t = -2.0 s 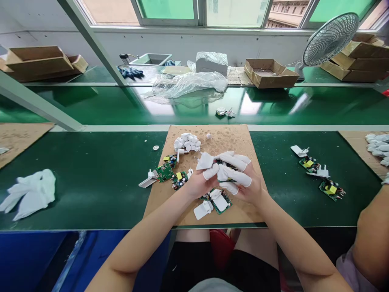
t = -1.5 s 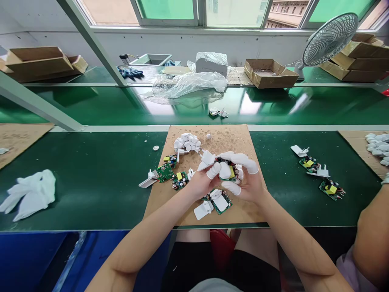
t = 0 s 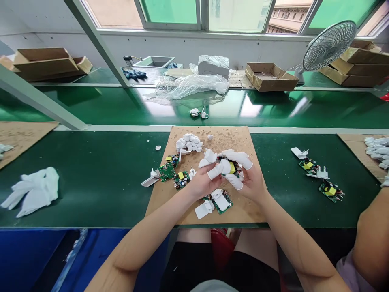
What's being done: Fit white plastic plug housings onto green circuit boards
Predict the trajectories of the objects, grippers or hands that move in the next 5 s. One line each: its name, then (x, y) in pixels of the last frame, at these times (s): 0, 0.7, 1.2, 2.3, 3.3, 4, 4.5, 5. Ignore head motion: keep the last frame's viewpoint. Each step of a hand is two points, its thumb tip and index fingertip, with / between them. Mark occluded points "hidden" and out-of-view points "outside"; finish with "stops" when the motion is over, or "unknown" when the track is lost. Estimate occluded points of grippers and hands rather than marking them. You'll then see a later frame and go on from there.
green circuit board with white plug: (229, 167) (220, 124) (193, 119) stops
green circuit board with white plug: (222, 201) (222, 201) (222, 201) (216, 155) (222, 156) (221, 157) (216, 159) (219, 159)
left hand: (224, 166)/(224, 163) (217, 149)/(219, 147) (208, 147)/(207, 139) (212, 147)/(213, 148) (222, 155)/(222, 150) (221, 157)/(221, 150) (224, 158)/(219, 149) (223, 157)/(224, 155)
right hand: (226, 176)/(226, 157) (224, 119)/(224, 121) (218, 174)/(213, 162) (255, 174)/(253, 173) (218, 160)/(218, 151) (218, 159)/(216, 150) (225, 156)/(213, 154) (227, 155)/(218, 149)

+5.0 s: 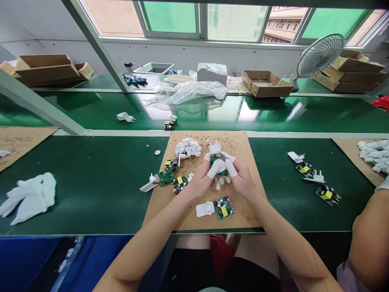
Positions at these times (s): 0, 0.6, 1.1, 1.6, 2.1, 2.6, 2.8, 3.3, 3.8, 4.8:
right hand: (226, 160)/(217, 154) (218, 167)/(213, 152) (221, 163)/(214, 156) (218, 165)/(213, 153) (223, 161)/(213, 157) (217, 164)/(211, 161) (220, 164)/(213, 158) (220, 163)/(212, 157) (216, 173)/(212, 154) (222, 174)/(214, 154)

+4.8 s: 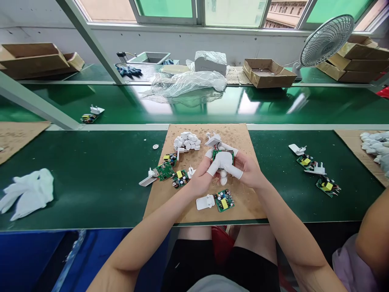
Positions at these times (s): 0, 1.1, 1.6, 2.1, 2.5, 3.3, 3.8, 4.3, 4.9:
green circuit board with white plug: (223, 157) (220, 159) (223, 156) (221, 156) (224, 158) (220, 157) (221, 156) (220, 156) (212, 148)
left hand: (223, 160)/(224, 152) (217, 161)/(225, 158) (227, 164)/(226, 150) (223, 155)/(224, 151) (232, 163)/(226, 157) (227, 157)/(221, 153) (229, 162)/(225, 160) (222, 157)/(222, 152) (209, 144)/(206, 143)
right hand: (221, 167)/(213, 147) (219, 156)/(212, 153) (221, 160)/(215, 145) (218, 165)/(213, 151) (221, 157)/(216, 154) (220, 165)/(212, 151) (225, 152)/(217, 152) (216, 164)/(213, 148) (231, 153)/(224, 143)

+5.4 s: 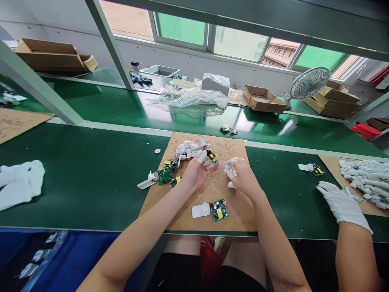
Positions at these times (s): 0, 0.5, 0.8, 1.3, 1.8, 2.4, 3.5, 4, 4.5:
green circuit board with white plug: (210, 156) (217, 162) (219, 165) (225, 166) (230, 168) (226, 173) (229, 169) (226, 170) (223, 172)
white putty pad: hidden (225, 165) (224, 166) (222, 167) (220, 169) hidden (221, 169) (218, 172) (217, 173)
left hand: (210, 150)/(208, 151) (220, 164)/(214, 158) (224, 169)/(216, 156) (226, 174)/(217, 158) (220, 165)/(218, 163) (221, 174)/(217, 161) (218, 165)/(221, 165) (216, 167)/(217, 170) (217, 162)/(222, 159)
right hand: (227, 170)/(226, 170) (224, 168)/(228, 166) (225, 167)/(228, 169) (225, 167)/(225, 162) (220, 177)/(222, 164) (216, 184)/(219, 167) (219, 180)/(222, 161) (220, 180)/(218, 162) (220, 180)/(217, 166)

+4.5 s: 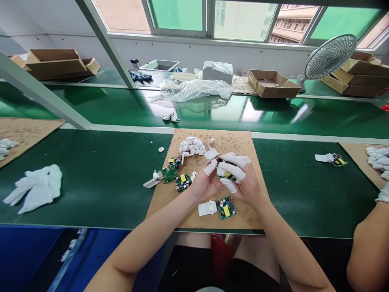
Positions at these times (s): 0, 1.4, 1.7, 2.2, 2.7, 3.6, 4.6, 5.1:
green circuit board with white plug: (225, 171) (208, 129) stops
green circuit board with white plug: (226, 208) (226, 208) (225, 200) (226, 157) (216, 158) (222, 162) stops
left hand: (220, 158)/(226, 155) (211, 154)/(215, 150) (219, 156)/(222, 158) (222, 161)/(225, 151) (218, 157)/(214, 153) (226, 159)/(224, 157) (231, 165)/(229, 157) (232, 165)/(228, 153)
right hand: (224, 179)/(219, 163) (225, 206)/(215, 173) (224, 208)/(218, 192) (225, 145)/(229, 151) (234, 170)/(233, 170) (222, 164)/(229, 147) (220, 165)/(221, 151) (224, 160)/(219, 153)

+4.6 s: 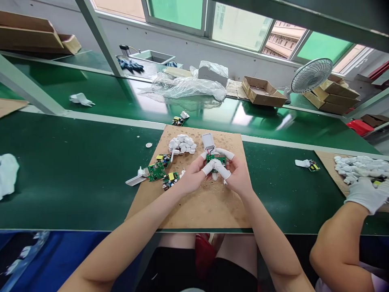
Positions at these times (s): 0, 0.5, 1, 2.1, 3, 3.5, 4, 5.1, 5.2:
left hand: (222, 164)/(221, 157) (224, 164)/(220, 153) (225, 165)/(220, 156) (220, 163)/(221, 155) (224, 165)/(224, 156) (222, 165)/(221, 159) (224, 173)/(222, 162) (221, 163)/(222, 155) (221, 163)/(222, 154)
right hand: (211, 164)/(213, 151) (216, 159)/(211, 152) (216, 159)/(211, 150) (215, 164)/(210, 153) (219, 158)/(214, 154) (214, 158)/(210, 153) (214, 161)/(211, 154) (210, 170)/(210, 148) (210, 170)/(211, 149)

